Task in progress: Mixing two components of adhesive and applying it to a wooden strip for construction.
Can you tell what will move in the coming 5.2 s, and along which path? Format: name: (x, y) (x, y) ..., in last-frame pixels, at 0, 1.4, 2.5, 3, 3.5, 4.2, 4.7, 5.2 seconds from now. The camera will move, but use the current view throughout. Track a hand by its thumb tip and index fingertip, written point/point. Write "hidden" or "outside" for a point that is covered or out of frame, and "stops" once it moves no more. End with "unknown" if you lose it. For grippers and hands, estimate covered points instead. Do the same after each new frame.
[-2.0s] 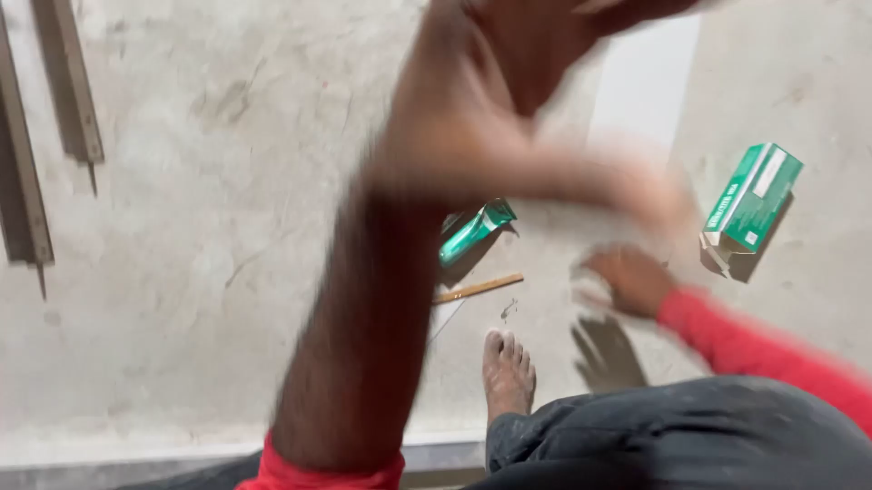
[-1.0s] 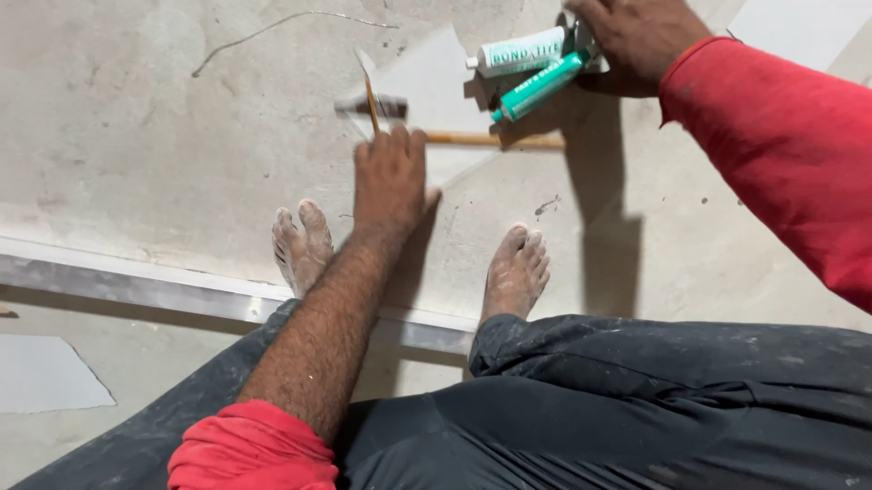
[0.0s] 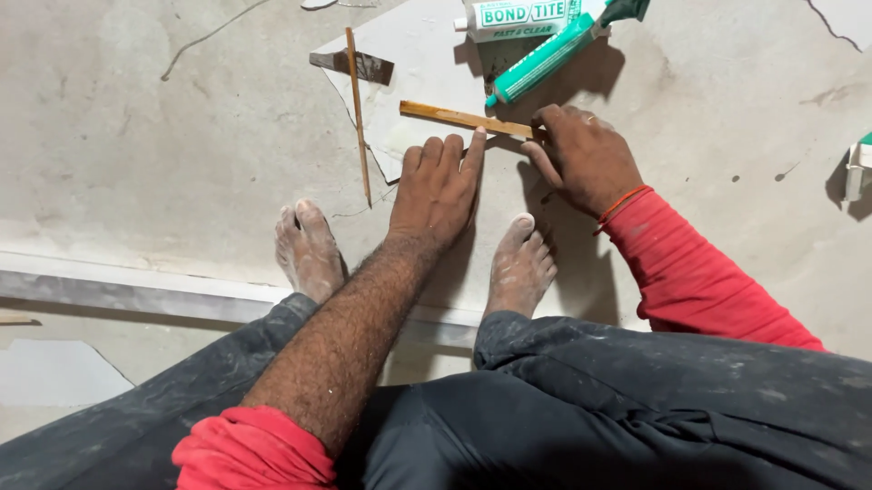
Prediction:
flat wooden strip: (470, 120) (481, 118) (485, 85) (489, 92) (501, 85) (630, 68) (785, 77) (769, 73)
left hand: (462, 170)/(479, 129) (455, 181)/(459, 132) (438, 175)/(450, 130) (434, 177)/(447, 132) (401, 118)/(412, 104) (386, 97)/(380, 64) (335, 41)/outside outside
right hand: (534, 141)/(549, 124) (527, 140)/(549, 140) (542, 77)/(552, 70) (553, 102)/(558, 113) (576, 123)/(563, 123) (603, 129)/(602, 106) (701, 128)/(721, 115) (711, 122)/(766, 90)

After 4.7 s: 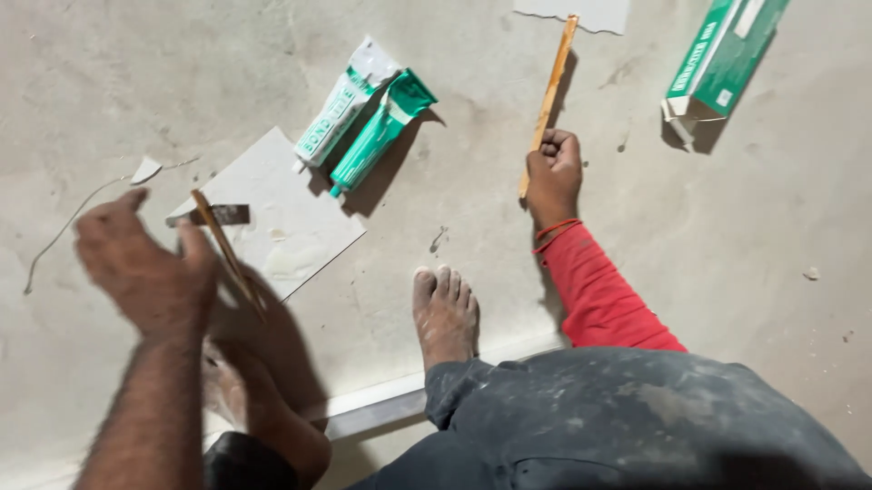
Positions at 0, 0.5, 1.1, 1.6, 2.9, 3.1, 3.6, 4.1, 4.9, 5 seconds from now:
green adhesive tube: (381, 131) (381, 131) (381, 131) (376, 135) (375, 215) (370, 216) (369, 221) (363, 232) (344, 222) (345, 218)
flat wooden strip: (549, 103) (509, 122) stops
small green tube cap: (335, 192) (335, 192) (335, 192) (332, 198) (299, 228) (292, 230) (295, 230) (293, 235) (286, 210) (287, 206)
left hand: (186, 232)/(152, 202) (8, 190)/outside (261, 268)/(248, 242) (202, 250)/(174, 253) (286, 257)/(275, 237) (283, 251)/(275, 242) (286, 244)/(274, 238) (273, 246)/(271, 242) (262, 229)/(253, 216) (263, 229)/(257, 217)
right hand: (537, 151)/(546, 135) (529, 151)/(550, 113) (410, 158)/(392, 135) (411, 112)/(410, 85) (419, 215)/(422, 198) (415, 213)/(419, 198) (396, 227)/(401, 203) (393, 238)/(401, 216) (362, 237)/(354, 215) (363, 234)/(357, 210)

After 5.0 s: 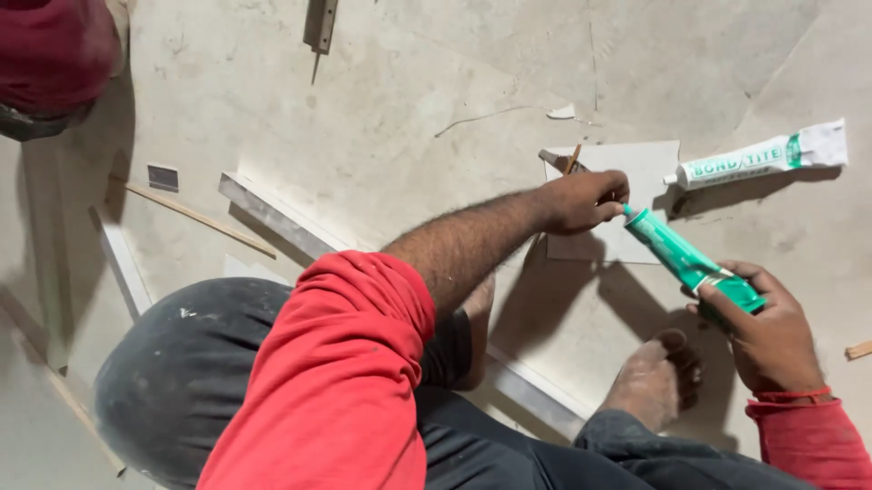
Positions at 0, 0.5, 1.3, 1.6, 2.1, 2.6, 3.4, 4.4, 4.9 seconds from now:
green adhesive tube: (688, 259) (667, 263) (680, 242) (642, 242) (667, 238) (666, 246) stops
small green tube cap: (627, 210) (615, 185) (596, 148) stops
left hand: (614, 210)/(613, 199) (603, 202)/(586, 201) (646, 264)/(649, 274) (681, 255)/(720, 268) (688, 250)/(706, 266) (709, 260)/(711, 265) (709, 263)/(712, 263) (698, 251)/(708, 267) (698, 252)/(710, 268)
right hand: (703, 283)/(707, 263) (686, 287)/(692, 267) (718, 243)/(720, 224) (679, 246)/(682, 226) (689, 244)/(708, 228) (687, 249)/(701, 240) (684, 242)/(696, 236) (696, 248)/(709, 236) (698, 249)/(704, 237)

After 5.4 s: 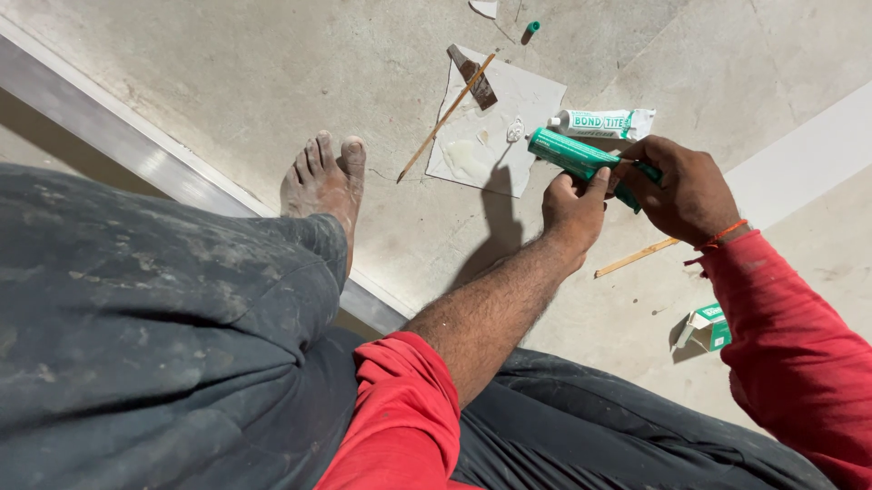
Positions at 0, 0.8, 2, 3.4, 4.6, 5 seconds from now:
left hand: (606, 172)/(599, 185) (608, 173)/(597, 185) (609, 177)/(587, 183) (612, 177)/(581, 182) (602, 164)/(583, 171) (595, 161)/(581, 171)
right hand: (623, 173)/(625, 163) (624, 173)/(625, 160) (602, 211)/(620, 179) (599, 215)/(618, 177) (595, 212)/(611, 167) (593, 223)/(606, 172)

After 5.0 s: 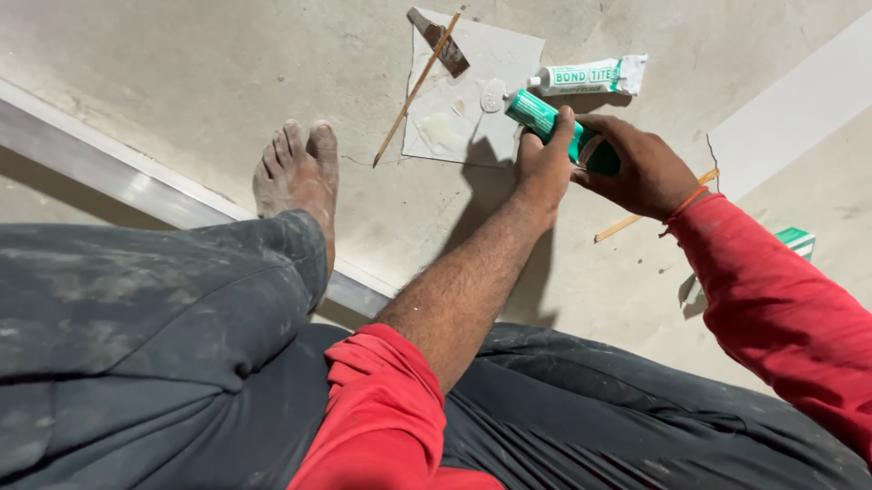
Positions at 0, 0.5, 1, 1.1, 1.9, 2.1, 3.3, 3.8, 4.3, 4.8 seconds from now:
green adhesive tube: (556, 127) (558, 125) (555, 126) (555, 126) (559, 129) (560, 128) (556, 114) (601, 124) (582, 125) (529, 120)
right hand: (575, 181)/(581, 124) (574, 167)/(583, 116) (573, 167)/(580, 117) (573, 168)/(578, 115) (573, 170)/(575, 112) (573, 174)/(577, 111) (578, 121)/(559, 100) (615, 162)/(604, 115) (591, 153)/(588, 101) (556, 143)/(565, 129)

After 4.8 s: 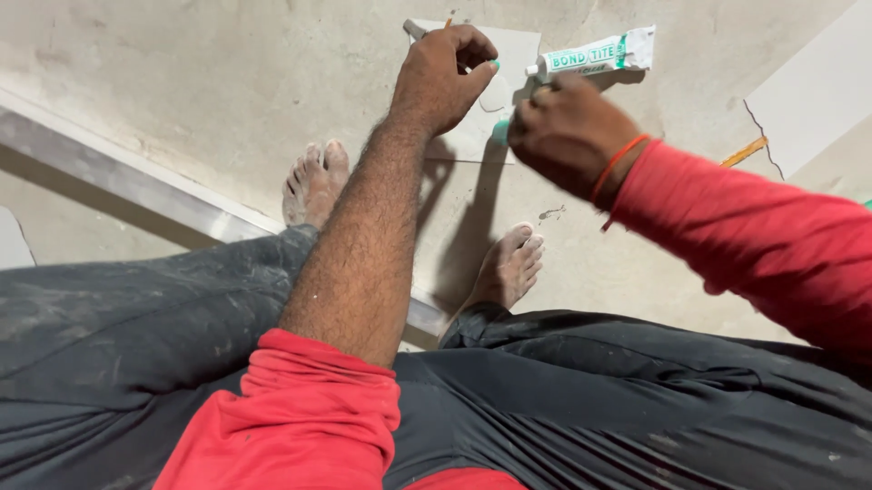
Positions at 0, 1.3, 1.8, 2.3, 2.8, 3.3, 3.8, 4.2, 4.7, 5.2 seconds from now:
green adhesive tube: (510, 131) (629, 146) (620, 153) (620, 152) (621, 147) (618, 152) (614, 154) (615, 152) (683, 136) (703, 115)
small green tube cap: (495, 65) (672, 81) (649, 85) (657, 87) (660, 86) (653, 88) (656, 93) (678, 84) (695, 77) (715, 57)
left hand: (489, 67)/(485, 61) (731, 83)/(716, 70) (685, 90)/(704, 69) (703, 95)/(750, 25) (693, 88)/(744, 53) (696, 89)/(722, 47) (700, 98)/(738, 54) (717, 92)/(741, 53) (625, 62)/outside (550, 70)/(544, 25)
right hand: (540, 149)/(549, 134) (641, 205)/(651, 143) (627, 206)/(641, 150) (626, 206)/(642, 151) (651, 208)/(625, 157) (627, 207)/(644, 155) (626, 210)/(634, 158) (636, 213)/(623, 164) (663, 153)/(694, 143) (621, 83)/(628, 48)

